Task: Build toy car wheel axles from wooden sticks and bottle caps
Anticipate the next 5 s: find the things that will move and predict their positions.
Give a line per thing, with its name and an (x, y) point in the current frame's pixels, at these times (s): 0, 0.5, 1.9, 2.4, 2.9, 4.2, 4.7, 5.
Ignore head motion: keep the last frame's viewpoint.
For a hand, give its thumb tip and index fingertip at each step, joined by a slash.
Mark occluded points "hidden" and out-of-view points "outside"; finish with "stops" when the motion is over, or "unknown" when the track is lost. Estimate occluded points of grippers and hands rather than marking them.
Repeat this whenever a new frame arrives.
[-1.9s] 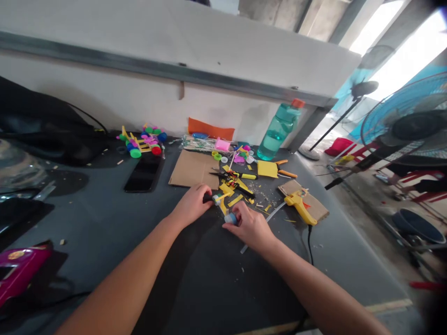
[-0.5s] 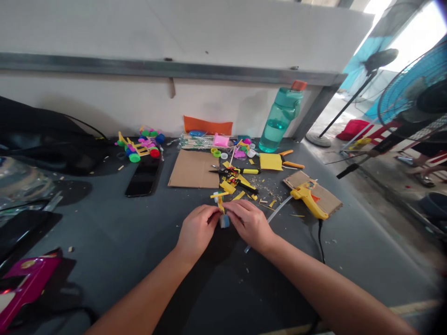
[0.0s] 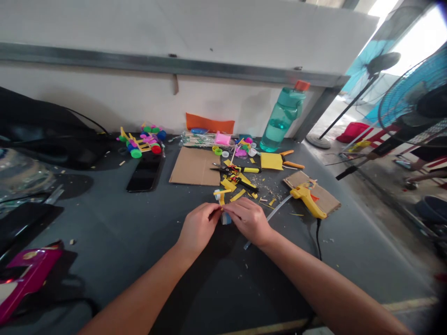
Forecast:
yellow stick toy chassis with bottle cap wheels: (223, 205) (222, 204) (217, 195) stops
right hand: (229, 211)/(220, 209) (228, 210)/(221, 211) (221, 198)/(217, 199) (222, 199)/(219, 203) (222, 200)/(220, 203) (223, 198)/(219, 200) (224, 198)/(218, 201) (225, 199)/(217, 194)

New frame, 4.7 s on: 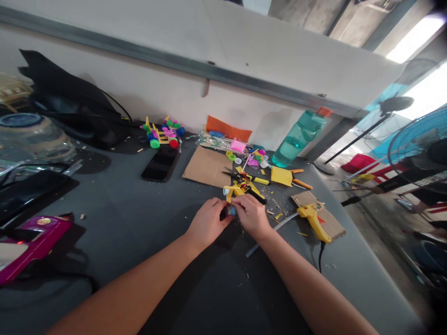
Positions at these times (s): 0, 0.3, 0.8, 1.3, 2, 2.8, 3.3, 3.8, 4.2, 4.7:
yellow hot glue gun: (312, 218) (312, 218) (312, 218) (312, 218) (312, 218) (312, 218) (312, 218) (310, 213) (325, 212) (278, 211)
right hand: (236, 202)/(230, 204) (237, 204)/(230, 197) (241, 203)/(234, 194) (234, 203)/(228, 201) (235, 203)/(229, 203) (237, 205)/(233, 194) (335, 176)/(347, 163) (305, 222)/(320, 221) (317, 218)/(321, 217) (283, 215)/(271, 220)

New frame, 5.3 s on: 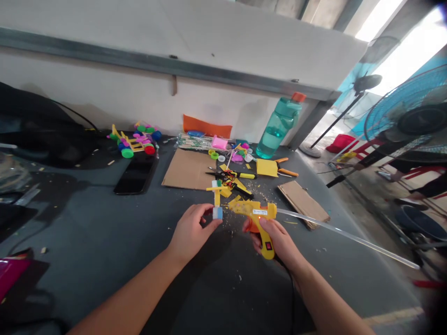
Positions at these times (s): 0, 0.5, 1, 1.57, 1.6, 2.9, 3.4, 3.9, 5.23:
yellow hot glue gun: (258, 216) (256, 217) (255, 217) (256, 217) (256, 217) (258, 217) (253, 220) (251, 222) (250, 223)
right hand: (259, 217)/(245, 228) (256, 218)/(245, 231) (254, 221)/(244, 232) (256, 220)/(246, 232) (256, 220)/(246, 232) (256, 219)/(249, 233) (252, 226)/(245, 236) (248, 228)/(242, 238) (245, 231)/(244, 241)

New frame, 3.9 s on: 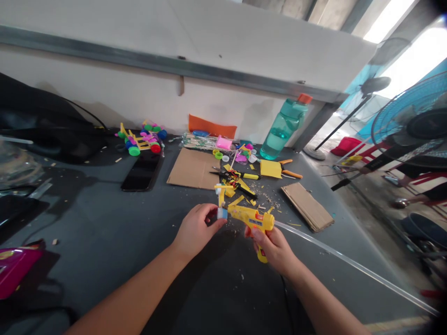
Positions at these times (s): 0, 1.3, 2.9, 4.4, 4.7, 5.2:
yellow stick toy chassis with bottle cap wheels: (221, 201) (221, 201) (214, 194) (219, 198) (215, 201) (221, 208)
yellow hot glue gun: (255, 221) (253, 222) (328, 197) (307, 210) stops
left hand: (225, 219)/(219, 210) (225, 218)/(219, 210) (218, 211)/(214, 204) (220, 216)/(217, 207) (221, 217)/(214, 215) (215, 217)/(211, 217)
right hand: (252, 228)/(246, 237) (249, 230)/(247, 240) (311, 203)/(318, 206) (267, 184)/(264, 196) (232, 206)/(238, 200) (233, 214)/(236, 199)

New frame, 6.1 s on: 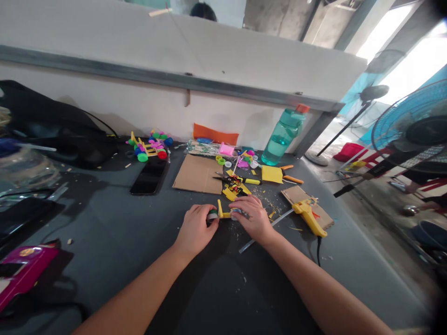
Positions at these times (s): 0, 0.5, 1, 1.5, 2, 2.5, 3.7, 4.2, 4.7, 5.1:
left hand: (215, 218)/(216, 210) (215, 218)/(217, 211) (215, 219)/(218, 212) (215, 219)/(217, 211) (215, 218)/(216, 210) (215, 218)/(217, 210) (215, 218)/(217, 211) (215, 218)/(217, 211) (215, 217)/(217, 210) (211, 214)/(210, 197)
right hand: (233, 211)/(229, 208) (234, 210)/(228, 212) (235, 212)/(226, 214) (236, 212)/(226, 215) (244, 209)/(235, 198) (234, 210)/(232, 207) (246, 204)/(241, 198) (252, 197)/(251, 203) (251, 197)/(250, 196) (277, 181)/(269, 188)

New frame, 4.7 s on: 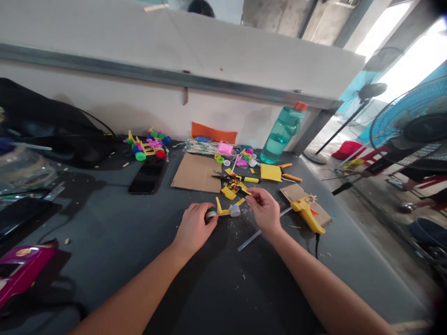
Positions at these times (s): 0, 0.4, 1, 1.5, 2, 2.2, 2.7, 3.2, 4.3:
left hand: (214, 216)/(215, 209) (209, 213)/(208, 195) (321, 262)/(305, 202) (257, 212)/(281, 206) (261, 232)/(261, 245) (234, 226)/(231, 242) (207, 214)/(205, 198) (207, 215)/(210, 204) (206, 215)/(210, 204)
right hand: (249, 195)/(249, 194) (275, 179)/(268, 186) (325, 260)/(290, 208) (270, 233)/(261, 199) (273, 204)/(273, 189) (259, 200)/(253, 202) (228, 210)/(225, 202) (228, 207)/(226, 208) (228, 206)/(224, 208)

